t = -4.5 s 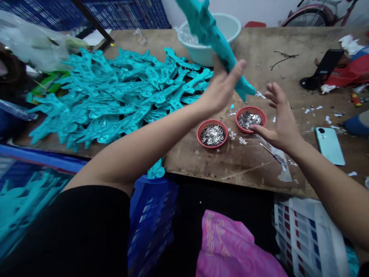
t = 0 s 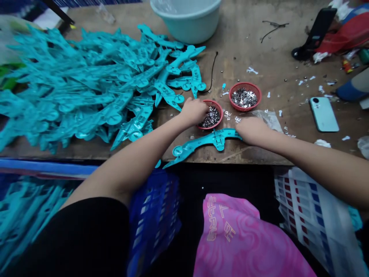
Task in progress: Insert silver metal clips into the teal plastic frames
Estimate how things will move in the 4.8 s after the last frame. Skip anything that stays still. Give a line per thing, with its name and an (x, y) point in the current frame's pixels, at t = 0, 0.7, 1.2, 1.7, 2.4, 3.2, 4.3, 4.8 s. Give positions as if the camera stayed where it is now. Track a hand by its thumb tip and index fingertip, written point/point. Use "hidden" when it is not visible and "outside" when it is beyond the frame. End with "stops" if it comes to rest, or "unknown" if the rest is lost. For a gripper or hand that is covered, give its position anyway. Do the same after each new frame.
small silver metal clip: hidden hidden hidden (208, 102) (227, 108) (227, 111) (227, 110) (226, 113)
left hand: (203, 111)/(205, 114) (202, 112)/(205, 115) (204, 110)/(208, 111) (208, 107)/(207, 101) (223, 109)/(225, 106) (228, 111)/(223, 109) stops
right hand: (243, 130)/(240, 133) (242, 133)/(242, 135) (242, 131)/(239, 132) (242, 118)/(234, 123) (226, 110)/(221, 109) (227, 112)/(224, 114) (227, 113)/(227, 116) (227, 119)/(225, 120)

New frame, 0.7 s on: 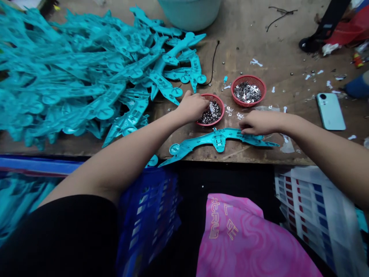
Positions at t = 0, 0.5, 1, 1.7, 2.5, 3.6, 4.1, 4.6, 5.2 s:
small silver metal clip: hidden hidden (209, 98) (229, 104) (230, 108) (230, 107) (229, 110) stops
left hand: (202, 108)/(205, 111) (204, 106)/(208, 107) (209, 103)/(208, 96) (225, 105)/(227, 102) (231, 108)/(225, 105) (234, 106)/(225, 105) (232, 108)/(224, 108) stops
right hand: (244, 132)/(244, 133) (245, 129)/(241, 130) (245, 115)/(236, 120) (228, 107)/(223, 105) (230, 109)/(226, 111) (230, 110)/(229, 113) (230, 116)/(227, 117) (229, 115)/(227, 120) (228, 113)/(224, 118)

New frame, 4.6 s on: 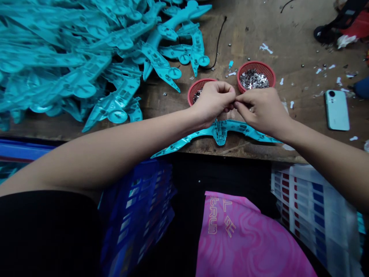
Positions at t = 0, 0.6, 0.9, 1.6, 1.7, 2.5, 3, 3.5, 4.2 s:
small silver metal clip: (235, 100) (235, 100) (235, 97) (240, 88) (241, 88) (240, 89) (242, 88) stops
left hand: (235, 100)/(231, 98) (235, 99)/(230, 96) (234, 97)/(231, 95) (244, 92)/(238, 87) (245, 91)/(238, 85) (244, 93)/(239, 82) (243, 96)/(240, 83) (244, 95)/(242, 86) (248, 91)/(242, 87)
right hand: (234, 105)/(231, 111) (233, 102)/(228, 108) (233, 100)/(228, 106) (239, 91)/(234, 94) (240, 90)/(234, 93) (239, 92)/(235, 93) (239, 92)/(237, 96) (238, 91)/(239, 95) (242, 86)/(240, 92)

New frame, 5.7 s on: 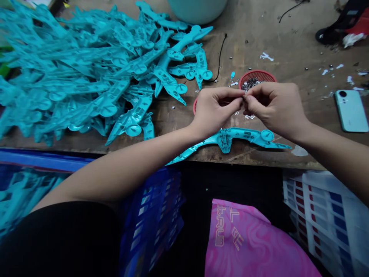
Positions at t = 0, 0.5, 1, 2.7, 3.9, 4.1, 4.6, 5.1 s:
small silver metal clip: (244, 95) (241, 96) (243, 99) (241, 131) (242, 137) (242, 137) (242, 137) hidden
left hand: (245, 99)/(247, 98) (245, 97)/(243, 92) (248, 106)/(246, 100) (235, 143)/(241, 143) (226, 142)/(232, 133) (234, 151)/(238, 130) (231, 146)/(237, 130) (231, 145)/(239, 132)
right hand: (237, 98)/(240, 104) (245, 94)/(241, 98) (244, 100)/(241, 106) (243, 123)/(244, 129) (255, 139)/(252, 134) (254, 139)/(253, 136) (252, 140)/(250, 141) (253, 129)/(251, 124)

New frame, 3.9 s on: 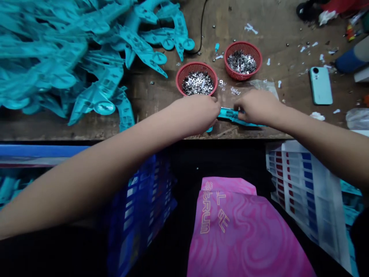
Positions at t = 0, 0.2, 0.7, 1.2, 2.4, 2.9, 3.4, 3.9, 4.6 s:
teal bow-shaped plastic frame: (214, 115) (212, 115) (210, 117) (209, 117) hidden (300, 22) (274, 26) stops
teal bow-shaped plastic frame: (128, 27) (128, 27) (128, 27) (128, 27) (128, 27) (128, 27) (139, 31) outside (220, 120)
left hand: (214, 116)/(219, 109) (221, 127)/(225, 106) (218, 123)/(223, 107) (218, 123)/(226, 109) (208, 76)/(204, 83) (206, 85)/(206, 91) (214, 106)/(213, 99) (234, 118)/(242, 114) (216, 132)/(227, 119)
right hand: (242, 113)/(238, 111) (240, 114)/(239, 113) (239, 115)/(237, 118) (239, 103)/(237, 99) unknown

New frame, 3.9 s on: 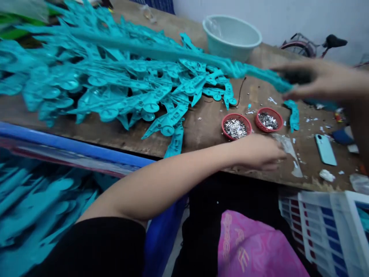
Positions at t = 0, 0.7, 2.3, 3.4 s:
teal bow-shaped plastic frame: (234, 69) (247, 158) (236, 152) (236, 152)
thin metal pick with blue handle: (275, 149) (275, 149) hidden (271, 139)
left hand: (275, 164)/(278, 161) (246, 170)/(254, 159) (236, 142)/(229, 135) (241, 133)/(231, 132)
right hand: (277, 99)/(263, 82) (264, 120)/(259, 119) (254, 150)/(253, 147) (257, 149)/(253, 149)

